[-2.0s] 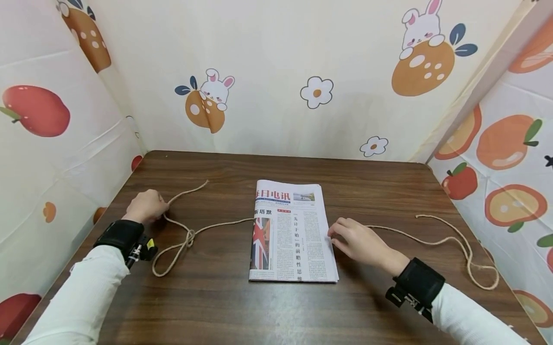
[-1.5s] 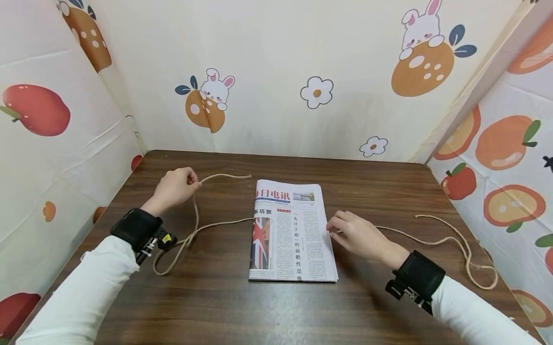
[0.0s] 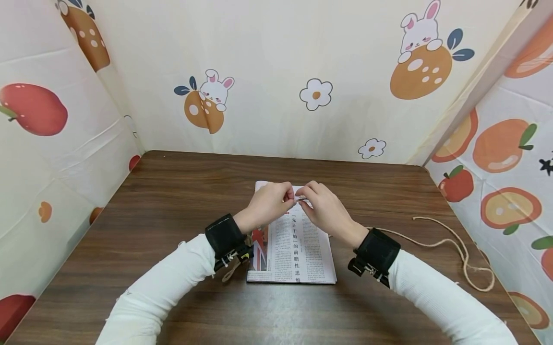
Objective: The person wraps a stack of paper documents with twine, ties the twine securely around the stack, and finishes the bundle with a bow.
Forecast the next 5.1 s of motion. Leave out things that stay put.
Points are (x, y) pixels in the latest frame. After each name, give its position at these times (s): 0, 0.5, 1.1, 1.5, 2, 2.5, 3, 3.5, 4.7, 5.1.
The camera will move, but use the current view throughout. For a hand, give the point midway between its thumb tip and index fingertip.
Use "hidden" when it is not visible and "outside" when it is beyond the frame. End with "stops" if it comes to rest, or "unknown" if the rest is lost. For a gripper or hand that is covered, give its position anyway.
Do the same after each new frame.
beige twine: (247, 235) (248, 235) (277, 220) (298, 214) (303, 214) (307, 213) (307, 213) (307, 214) (313, 216) (313, 215)
left hand: (293, 202) (294, 206) (266, 210) (255, 213) (252, 220) (252, 224) (252, 226) (253, 227) (264, 224) (267, 227)
right hand: (300, 202) (303, 205) (335, 195) (364, 183) (391, 179) (394, 193) (391, 210) (374, 204) (362, 207) (377, 204)

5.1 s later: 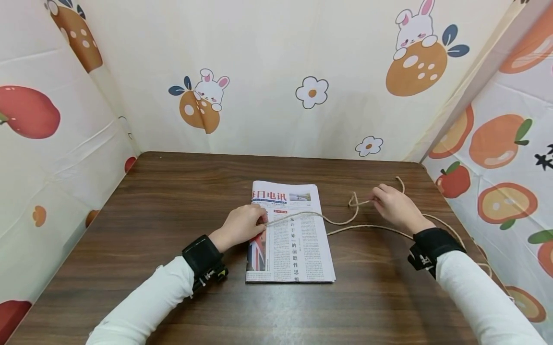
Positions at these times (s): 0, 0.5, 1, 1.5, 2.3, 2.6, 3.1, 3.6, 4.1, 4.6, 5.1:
beige twine: (311, 214) (315, 216) (316, 216) (321, 216) stops
left hand: (265, 226) (263, 230) (263, 227) (263, 228) (262, 232) (262, 233) (263, 232) (263, 231) (263, 231) (265, 227) (272, 204)
right hand: (374, 202) (388, 207) (390, 206) (422, 212) (448, 226) (445, 223) (429, 202) (405, 183) (397, 163) (380, 131) (336, 133)

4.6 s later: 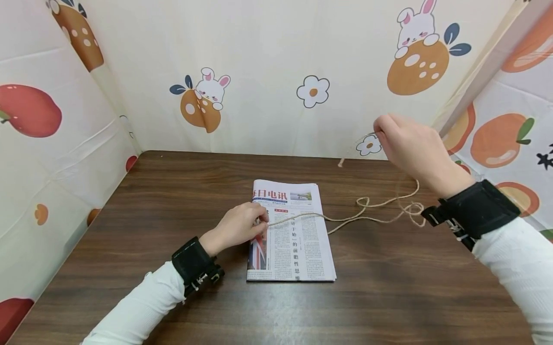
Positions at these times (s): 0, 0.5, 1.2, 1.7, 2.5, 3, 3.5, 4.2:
left hand: (266, 226) (273, 203) (299, 172) (285, 170) (272, 177) (269, 182) (267, 193) (268, 204)
right hand: (381, 130) (337, 132) (314, 158) (319, 183) (326, 234) (336, 201) (340, 186) (340, 195)

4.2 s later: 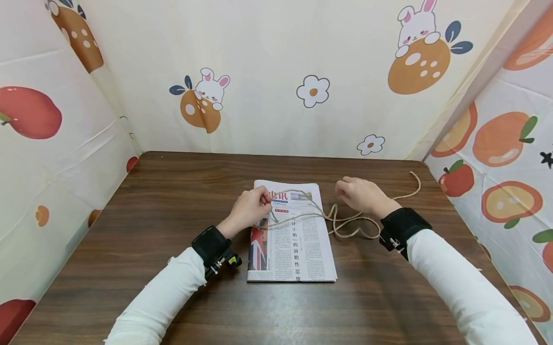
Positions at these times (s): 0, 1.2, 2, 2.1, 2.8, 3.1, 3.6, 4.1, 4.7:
beige twine: (320, 215) (294, 218) (289, 223) (289, 223) (293, 223) (294, 223) (300, 215) (312, 214) (312, 214)
left hand: (268, 205) (274, 218) (281, 222) (280, 221) (289, 221) (293, 225) (294, 220) (292, 218) (291, 217)
right hand: (341, 195) (302, 229) (296, 235) (296, 235) (300, 228) (301, 224) (308, 216) (343, 205) (346, 217)

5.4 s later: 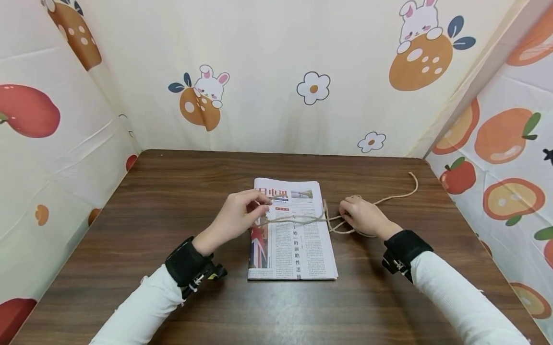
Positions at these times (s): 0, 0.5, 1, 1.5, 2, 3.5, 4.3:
beige twine: (304, 218) (299, 218) (299, 220) (297, 223) (297, 222) (292, 218) (290, 220)
left hand: (268, 208) (228, 208) (197, 211) (197, 216) (225, 223) (191, 234) (210, 220)
right hand: (345, 216) (351, 214) (359, 212) (358, 213) (339, 215) (339, 214) (330, 215)

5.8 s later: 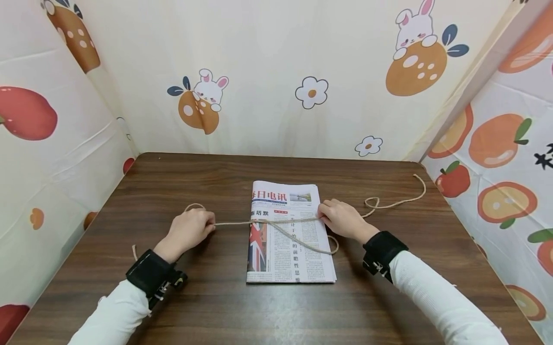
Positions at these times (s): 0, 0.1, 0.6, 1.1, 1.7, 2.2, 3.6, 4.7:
left hand: (212, 230) (208, 231) (188, 234) (200, 226) (240, 221) (243, 223) (254, 241) (256, 228)

